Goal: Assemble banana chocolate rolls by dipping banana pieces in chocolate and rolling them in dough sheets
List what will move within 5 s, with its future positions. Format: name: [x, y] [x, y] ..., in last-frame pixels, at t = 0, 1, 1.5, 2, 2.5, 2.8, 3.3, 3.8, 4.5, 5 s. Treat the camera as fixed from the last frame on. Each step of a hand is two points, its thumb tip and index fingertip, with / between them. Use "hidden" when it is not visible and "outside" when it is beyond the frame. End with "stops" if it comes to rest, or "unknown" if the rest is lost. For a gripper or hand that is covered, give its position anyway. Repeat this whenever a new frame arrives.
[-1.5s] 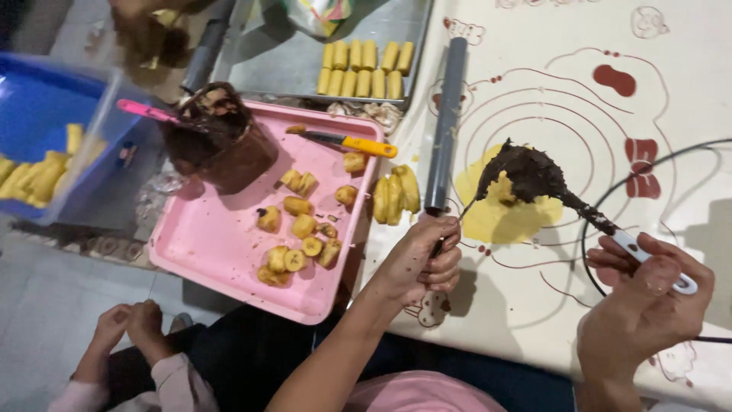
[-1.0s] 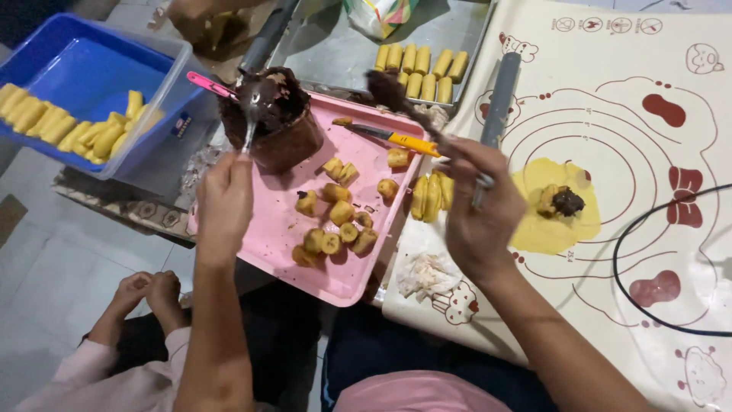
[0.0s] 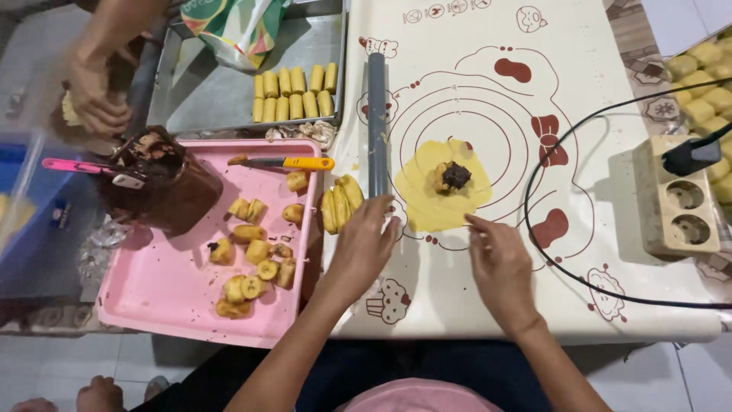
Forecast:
left hand: [392, 226]/[390, 199] [442, 195]/[442, 167] [442, 194]/[442, 167] [440, 196]/[440, 167] [438, 195]/[441, 166] [441, 194]/[443, 164] [438, 193]/[440, 166] [435, 198]/[440, 168] [428, 190]/[426, 170] [426, 185]/[442, 161]
right hand: [470, 236]/[462, 219] [462, 204]/[465, 193] [455, 200]/[462, 193] [453, 200]/[464, 195] [453, 198]/[464, 193] [454, 198]/[464, 192] [456, 198]/[463, 192] [476, 197]/[474, 187] stops

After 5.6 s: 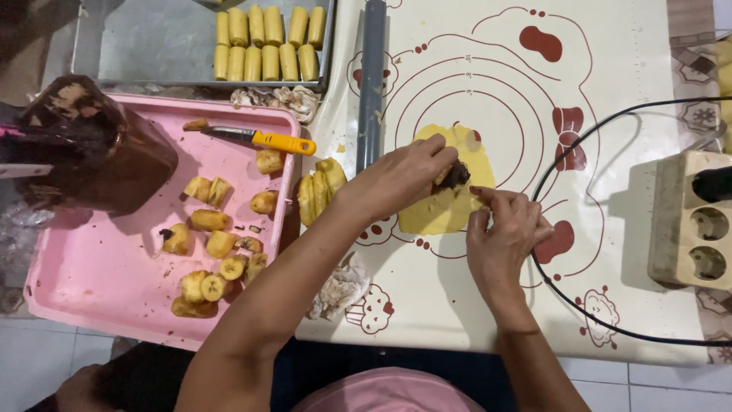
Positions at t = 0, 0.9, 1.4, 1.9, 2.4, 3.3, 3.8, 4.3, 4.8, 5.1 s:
crumpled white tissue: [341, 287] [341, 287] [341, 287] [341, 287] [341, 287] [341, 287] [349, 280] [345, 302] [331, 320] [304, 327]
chocolate-topped banana piece: [452, 175] [444, 169] [443, 169] [441, 174] [437, 175] [432, 180] stops
left hand: [418, 173]/[443, 163] [428, 177]/[423, 172] [428, 176]/[420, 173] [424, 185]/[419, 181] [416, 187]/[417, 178] [396, 199]/[399, 180] [322, 282]/[327, 255] [320, 310]/[323, 291] [305, 321]/[313, 315] [275, 333]/[269, 308]
right hand: [482, 208]/[473, 192] [494, 181]/[473, 168] [487, 171]/[467, 166] [479, 170]/[460, 165] [478, 177]/[460, 171] [488, 195]/[477, 167] [347, 316]/[338, 272] [344, 303]/[347, 292] [326, 329]/[333, 312] [321, 324]/[313, 287]

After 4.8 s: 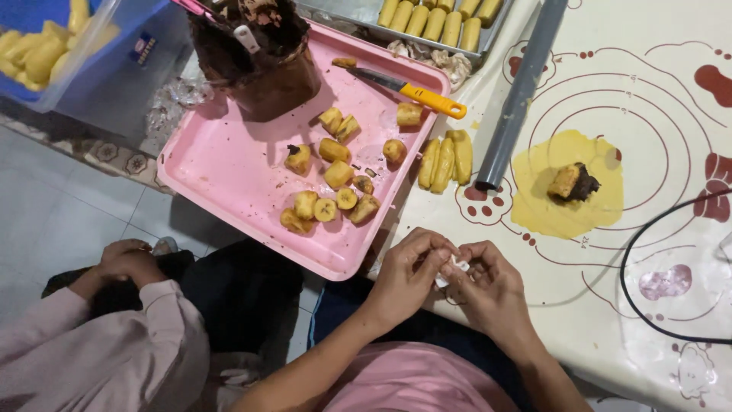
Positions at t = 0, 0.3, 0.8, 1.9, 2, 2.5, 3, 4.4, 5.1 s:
yellow-handled knife: [405, 88] [405, 88] [405, 88] [405, 88] [396, 88] [370, 119] [364, 119] [391, 129] [407, 115]
crumpled white tissue: [451, 268] [434, 261] stops
cut banana piece: [347, 128] [347, 128] [347, 128] [358, 108] [359, 104] [350, 107] [350, 105] [339, 127] [534, 205]
thin banana sliver: hidden hidden hidden hidden hidden hidden hidden [376, 109] [395, 97]
left hand: [443, 255]/[450, 253] [416, 254]/[418, 231] [292, 154]/[289, 142] [356, 121]/[352, 116] [360, 117]/[358, 109] [351, 109]/[354, 97] [346, 108]/[349, 99] [345, 131]/[340, 122] [524, 215]/[523, 164]
right hand: [447, 273]/[456, 261] [447, 266]/[448, 232] [412, 160]/[408, 141] [402, 100]/[410, 89] [408, 102]/[414, 94] [385, 145]/[378, 115] [381, 156]/[367, 109] [399, 152]/[398, 122] [550, 217]/[542, 191]

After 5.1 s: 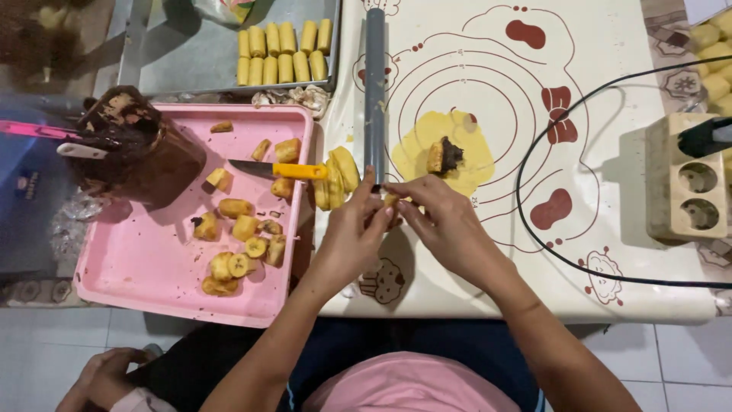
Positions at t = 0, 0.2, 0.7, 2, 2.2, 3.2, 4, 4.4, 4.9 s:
crumpled white tissue: [352, 280] [352, 280] [352, 280] hidden hidden [358, 262] [376, 262] [348, 268] [284, 252]
cut banana piece: [391, 201] [430, 205] [484, 153] [453, 158] stops
left hand: [386, 213]/[371, 170] [431, 208]/[410, 161] [439, 169]/[433, 148] [429, 169]/[430, 158] [428, 170]/[429, 159] [344, 268]/[341, 237] [364, 277]/[361, 277] [332, 280]/[323, 259] [241, 257]/[242, 249]
right hand: [400, 208]/[388, 189] [442, 210]/[436, 186] [495, 152]/[496, 136] [455, 158]/[457, 145] [452, 157]/[457, 145] [369, 265]/[363, 261] [377, 291]/[361, 255] [348, 281]/[345, 271] [264, 177]/[267, 161]

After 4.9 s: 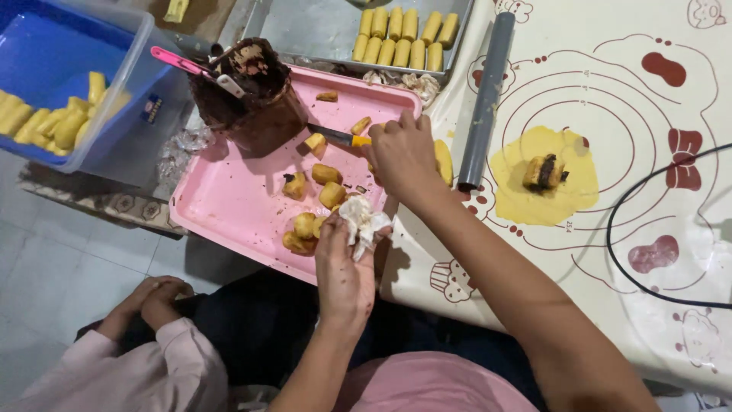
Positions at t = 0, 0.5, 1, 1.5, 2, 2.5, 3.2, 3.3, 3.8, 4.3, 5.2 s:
yellow-handled knife: [355, 140] [389, 180] [428, 221] [485, 253] [485, 246] [462, 265] [495, 250] [491, 245] [484, 233] [501, 276] [597, 263]
crumpled white tissue: [363, 224] [339, 200] [414, 210] [440, 199] [499, 233] [476, 241] [483, 221] [489, 231] [492, 238] [436, 207] [433, 220]
left hand: [342, 217]/[344, 210] [321, 203]/[322, 189] [407, 199]/[409, 190] [422, 189]/[437, 176] [492, 252]/[495, 222] [484, 242]/[485, 230] [470, 222]/[481, 215] [482, 236]/[497, 228] [496, 247]/[496, 230] [451, 215]/[455, 203] [552, 174]/[578, 152]
right hand: [367, 149]/[373, 135] [391, 198]/[402, 199] [442, 256]/[450, 240] [503, 279]/[494, 281] [533, 277]/[515, 279] [512, 295]/[510, 288] [530, 269]/[514, 260] [525, 262]/[508, 258] [512, 263]/[503, 249] [536, 285]/[528, 280] [615, 274]/[639, 245]

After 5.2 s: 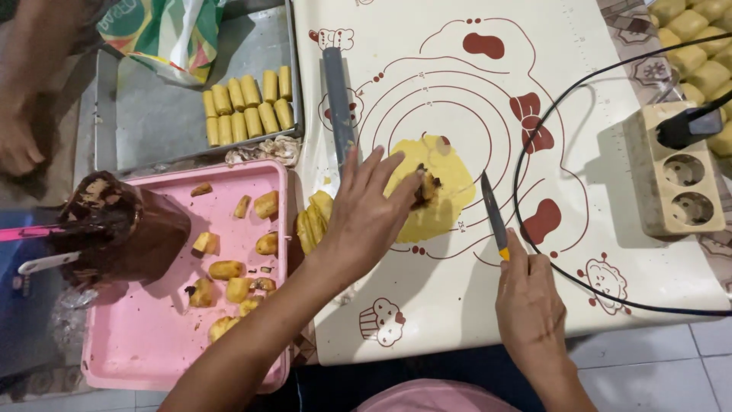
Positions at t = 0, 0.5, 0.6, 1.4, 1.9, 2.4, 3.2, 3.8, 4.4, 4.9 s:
yellow-handled knife: [503, 250] [492, 248] [495, 249] [504, 223] [496, 211] [500, 200] [511, 219] [494, 229] [492, 227] [498, 221]
left hand: [407, 205]/[420, 177] [459, 164]/[468, 156] [465, 168]/[469, 161] [448, 163]/[453, 154] [453, 171]/[457, 161] [453, 165]/[453, 135] [452, 165]/[452, 158] [451, 161]/[448, 157] [446, 162]/[442, 162] [441, 165]/[450, 159]
right hand: [506, 268]/[513, 233] [496, 268]/[500, 231] [500, 267]/[501, 231] [512, 239]/[509, 207] [514, 231]/[500, 203] [508, 212]/[502, 186] [521, 236]/[517, 202] [502, 242]/[496, 214] [504, 243]/[496, 209] [508, 236]/[503, 205]

